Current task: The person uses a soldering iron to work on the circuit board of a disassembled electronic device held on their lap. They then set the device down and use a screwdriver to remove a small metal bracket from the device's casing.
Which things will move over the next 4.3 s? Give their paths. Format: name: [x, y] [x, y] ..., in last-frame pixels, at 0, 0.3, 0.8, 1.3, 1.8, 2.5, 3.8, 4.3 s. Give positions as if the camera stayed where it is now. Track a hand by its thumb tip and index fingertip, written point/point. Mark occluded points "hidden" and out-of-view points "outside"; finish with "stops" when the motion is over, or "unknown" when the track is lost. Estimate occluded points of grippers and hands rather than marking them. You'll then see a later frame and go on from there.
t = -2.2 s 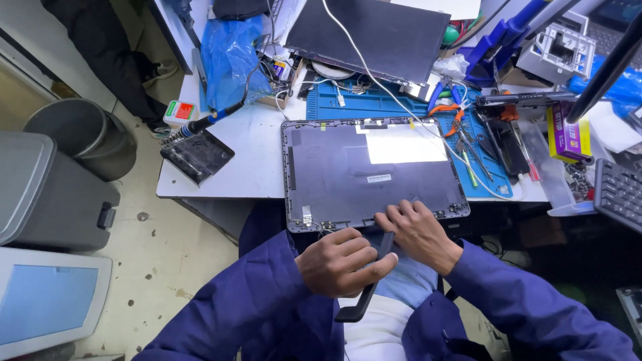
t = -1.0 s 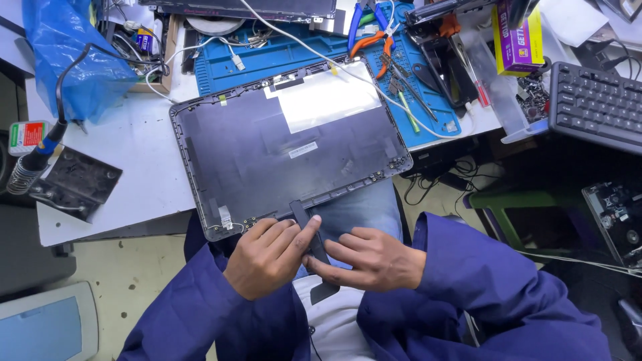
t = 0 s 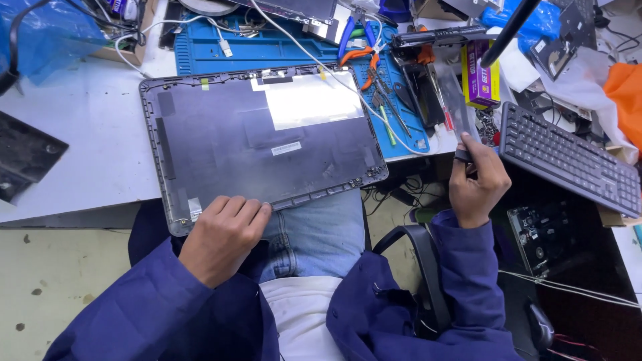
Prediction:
black L-shaped plastic hinge cover: [459, 122] [449, 118] [443, 116] [440, 124] stops
small metal hinge bracket: [379, 98] [379, 98] [379, 98] [379, 98] [379, 93] [442, 23] [332, 243] [339, 263]
left hand: [252, 219]/[263, 211] [247, 221]/[261, 212] [245, 222]/[263, 210] [244, 221]/[263, 209] [245, 220]/[262, 210] [372, 219]/[375, 210] [316, 240]/[324, 243] [328, 255]/[330, 263]
right hand: [462, 146]/[461, 134] [451, 146]/[452, 129] [439, 146]/[446, 127] [429, 156]/[440, 130] [378, 90]/[381, 68] [444, 13]/[467, 5] [337, 251]/[341, 227] [347, 278]/[354, 259]

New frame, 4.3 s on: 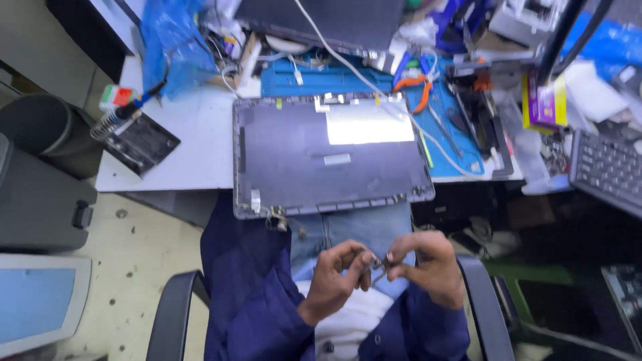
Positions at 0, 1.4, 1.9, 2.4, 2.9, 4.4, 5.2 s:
small metal hinge bracket: [381, 267] [400, 231] [402, 222] [398, 220] [411, 189] [406, 183] [406, 185]
left hand: [371, 253]/[373, 264] [382, 234]/[390, 231] [390, 222]/[396, 221] [395, 220]/[399, 215] [389, 205]/[395, 205] [387, 202]/[397, 198] [387, 201]/[395, 196]
right hand: [387, 278]/[396, 262] [397, 241]/[395, 243] [398, 222]/[403, 217] [402, 224]/[402, 224] [427, 187]/[425, 188] [436, 181]/[431, 178] [428, 186]/[426, 181]

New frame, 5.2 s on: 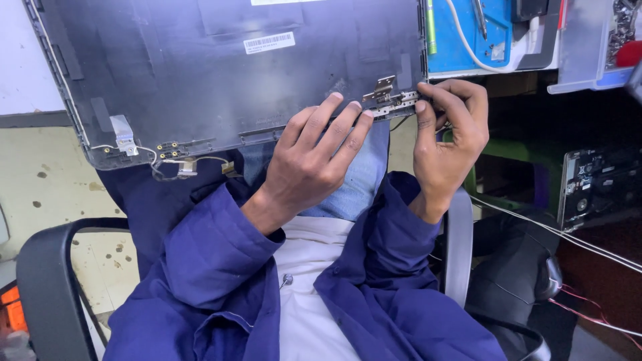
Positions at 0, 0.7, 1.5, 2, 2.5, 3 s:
black laptop lid casing: [246, 38] [248, 31] [248, 30] [225, 31] stops
small metal hinge bracket: [389, 97] [384, 94] [384, 93] [392, 101] [405, 135] [406, 155]
left hand: [355, 129]/[369, 114] [353, 129]/[374, 115] [353, 130]/[376, 117] [354, 138]/[366, 112] [387, 184]/[383, 154] [360, 159]/[374, 143]
right hand: [424, 94]/[422, 83] [432, 100]/[428, 91] [404, 95]/[391, 75] [406, 99]/[418, 75] [409, 142]/[415, 134] [382, 151]/[422, 120]

